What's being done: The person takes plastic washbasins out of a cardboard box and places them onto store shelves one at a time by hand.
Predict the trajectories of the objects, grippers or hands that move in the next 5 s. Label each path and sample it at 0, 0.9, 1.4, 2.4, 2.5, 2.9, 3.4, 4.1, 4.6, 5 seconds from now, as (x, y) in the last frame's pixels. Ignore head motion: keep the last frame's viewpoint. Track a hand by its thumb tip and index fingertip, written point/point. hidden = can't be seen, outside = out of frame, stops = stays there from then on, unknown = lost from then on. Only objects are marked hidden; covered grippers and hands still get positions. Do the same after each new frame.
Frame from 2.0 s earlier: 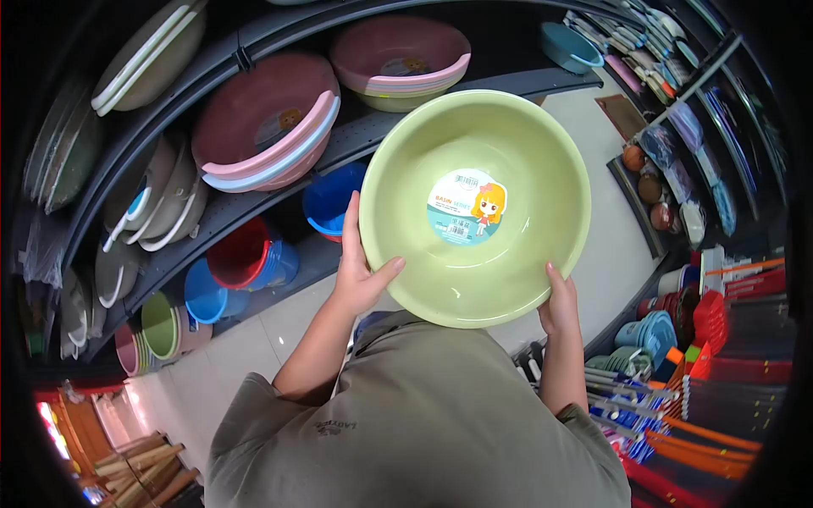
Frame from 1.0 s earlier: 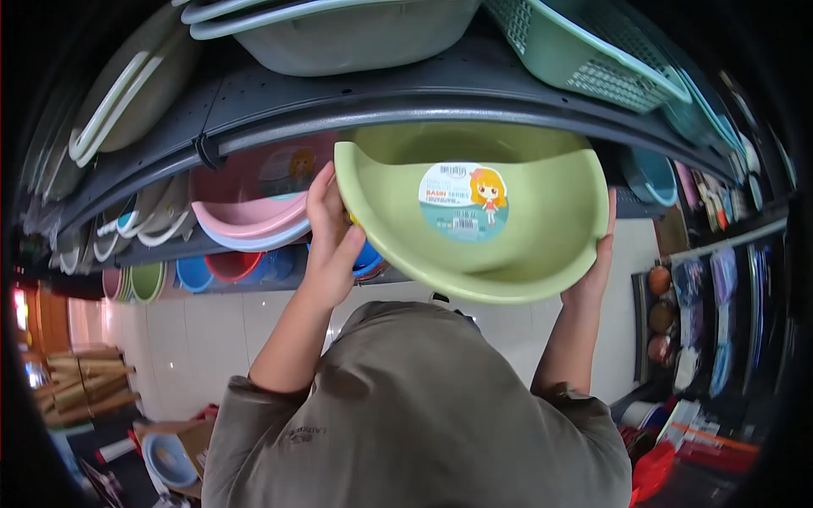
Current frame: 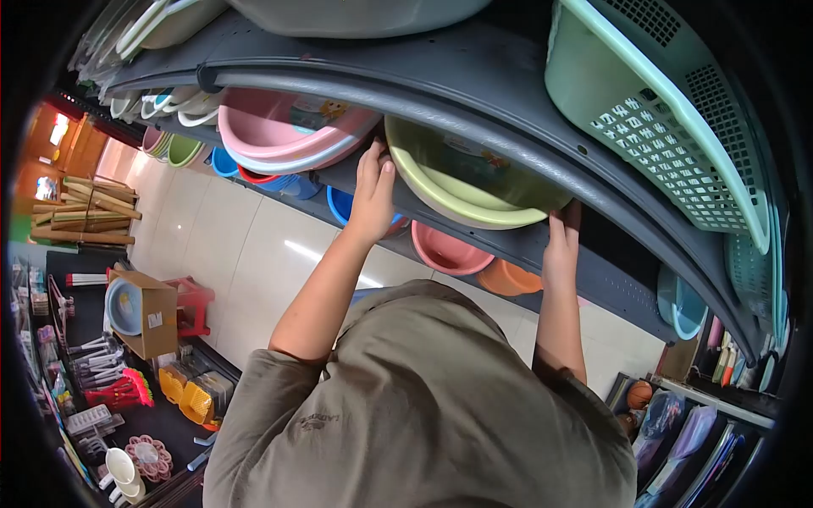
light green plastic washbasin: (473, 175) (480, 126) stops
left hand: (389, 166)/(374, 141) (285, 402)/(287, 400) (271, 462)/(279, 463) (202, 400)/(220, 400) (203, 399)/(223, 401) (188, 400)/(205, 404) (141, 391)/(152, 403) (124, 370)/(127, 370) (101, 329)/(100, 328) (106, 291)/(109, 293)
right hand: (552, 210)/(563, 191) (331, 361)/(333, 354) (259, 379)/(264, 373) (174, 290)/(181, 288) (174, 286)/(183, 282) (159, 288)/(162, 288) (138, 307)/(139, 309) (118, 326)/(120, 327) (92, 288)/(94, 287) (116, 232)/(118, 231)

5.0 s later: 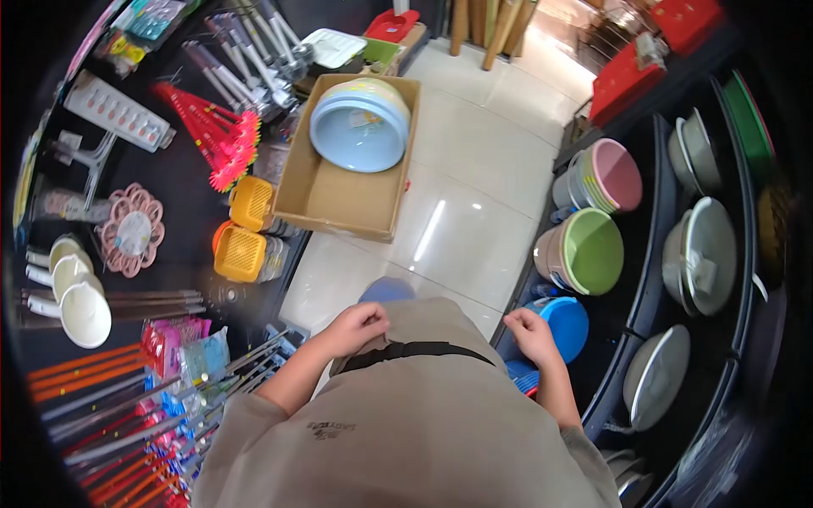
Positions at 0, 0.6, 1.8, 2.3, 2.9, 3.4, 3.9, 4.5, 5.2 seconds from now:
light blue plastic washbasin: (358, 135) (358, 135) (346, 142) (348, 152) (459, 234) (460, 356) (420, 427) (438, 442) outside
open cardboard box: (349, 157) (349, 157) (349, 157) (349, 157) (349, 157) (352, 161) (347, 162) (341, 176) (345, 184)
left hand: (385, 323)/(381, 327) (363, 178)/(364, 182) (330, 126)/(328, 130) (309, 132)/(330, 124) (411, 271)/(424, 253) (317, 239)/(324, 216) (327, 227)/(336, 225) (344, 276)/(350, 249) outside
right hand: (505, 320)/(506, 325) (517, 324)/(510, 326) (534, 292)/(530, 292) (523, 264)/(523, 253) (489, 298)/(501, 287) (427, 399)/(434, 396) (380, 453)/(385, 452) (397, 478)/(403, 473) outside

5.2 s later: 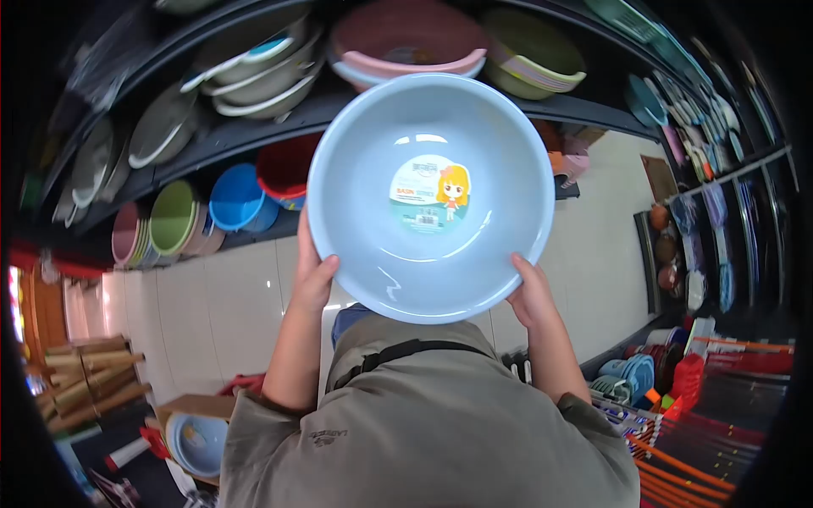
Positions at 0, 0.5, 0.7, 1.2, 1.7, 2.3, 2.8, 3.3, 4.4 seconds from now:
light blue plastic washbasin: (431, 198) (567, 168) (594, 119) (595, 61) (574, 59) (553, 74) (533, 51) stops
left hand: (337, 257)/(315, 200) (500, 167)/(475, 118) (533, 116)/(497, 72) (556, 60)/(517, 28) (513, 32)/(499, 23) (513, 49)/(506, 48) (483, 124)/(479, 124) (451, 377)/(452, 381) (358, 405)/(360, 400)
right hand: (515, 255)/(504, 248) (624, 266)/(612, 239) (653, 206)/(649, 190) (657, 125)/(652, 119) (617, 56)/(610, 50) (584, 73)/(578, 72) (574, 108)/(570, 107) (475, 224)/(457, 221) (260, 389)/(260, 388)

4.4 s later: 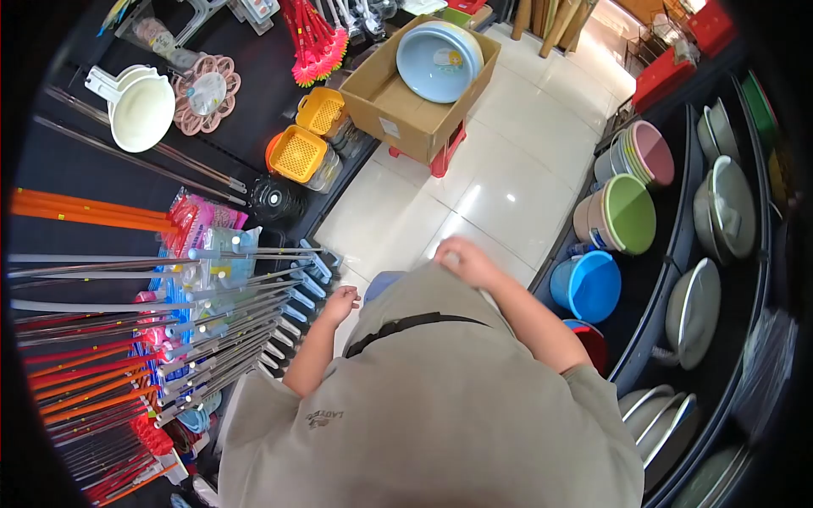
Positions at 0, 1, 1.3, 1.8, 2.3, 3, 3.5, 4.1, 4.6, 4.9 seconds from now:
light blue plastic washbasin: (436, 65) (436, 65) (436, 65) (434, 50) (483, 60) (537, 380) (509, 450) outside outside outside
left hand: (353, 290)/(357, 290) (420, 49)/(421, 55) (437, 36)/(439, 43) (429, 30)/(430, 35) (455, 34)/(484, 35) (583, 295)/(622, 294) (571, 409)/(606, 408) outside outside outside
right hand: (439, 262)/(439, 260) (499, 139)/(496, 144) (473, 279)/(469, 287) (478, 184)/(477, 187) (491, 167)/(525, 165) (463, 425)/(472, 428) (409, 483)/(416, 479) outside outside outside

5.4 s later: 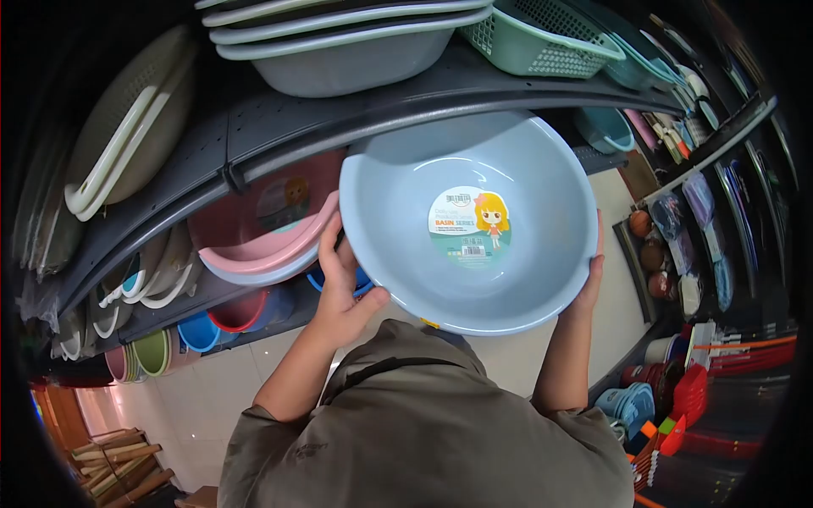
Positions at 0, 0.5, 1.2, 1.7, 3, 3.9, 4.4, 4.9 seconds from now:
light blue plastic washbasin: (469, 224) (460, 156) (460, 160) (428, 130) hidden hidden hidden hidden
left hand: (389, 290)/(335, 211) (361, 161)/(341, 143) (390, 173)/(370, 160) (348, 386)/(343, 385) (328, 503)/(332, 497) outside outside outside
right hand: (603, 252)/(590, 212) (533, 112)/(520, 103) (523, 133)/(517, 127) (413, 279)/(406, 281) (236, 491)/(236, 491) (178, 458)/(180, 458) (200, 441)/(203, 438) (204, 444)/(207, 442)

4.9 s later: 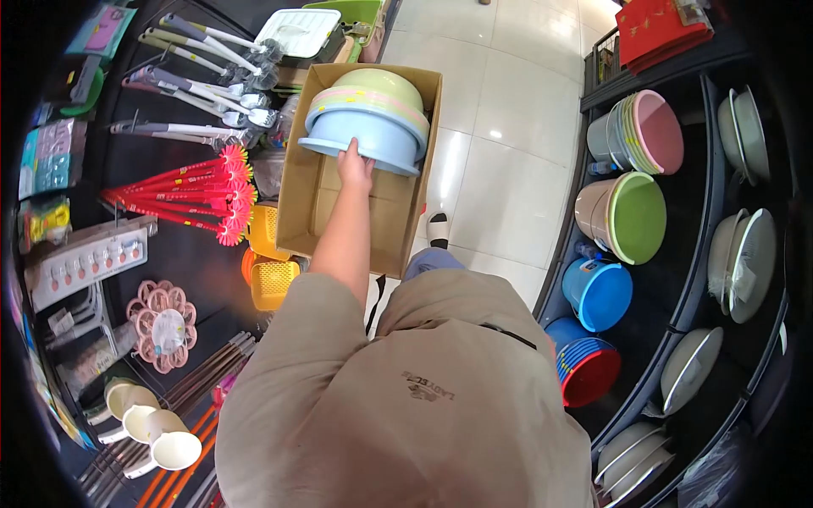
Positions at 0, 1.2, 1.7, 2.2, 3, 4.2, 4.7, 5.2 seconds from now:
light blue plastic washbasin: (361, 140) (629, 453) (547, 471) (469, 479) outside outside outside outside
left hand: (354, 137)/(352, 138) (612, 486)/(629, 477) outside outside outside outside outside outside
right hand: (529, 340)/(527, 337) (564, 439)/(572, 428) (502, 483)/(504, 478) outside outside outside outside outside

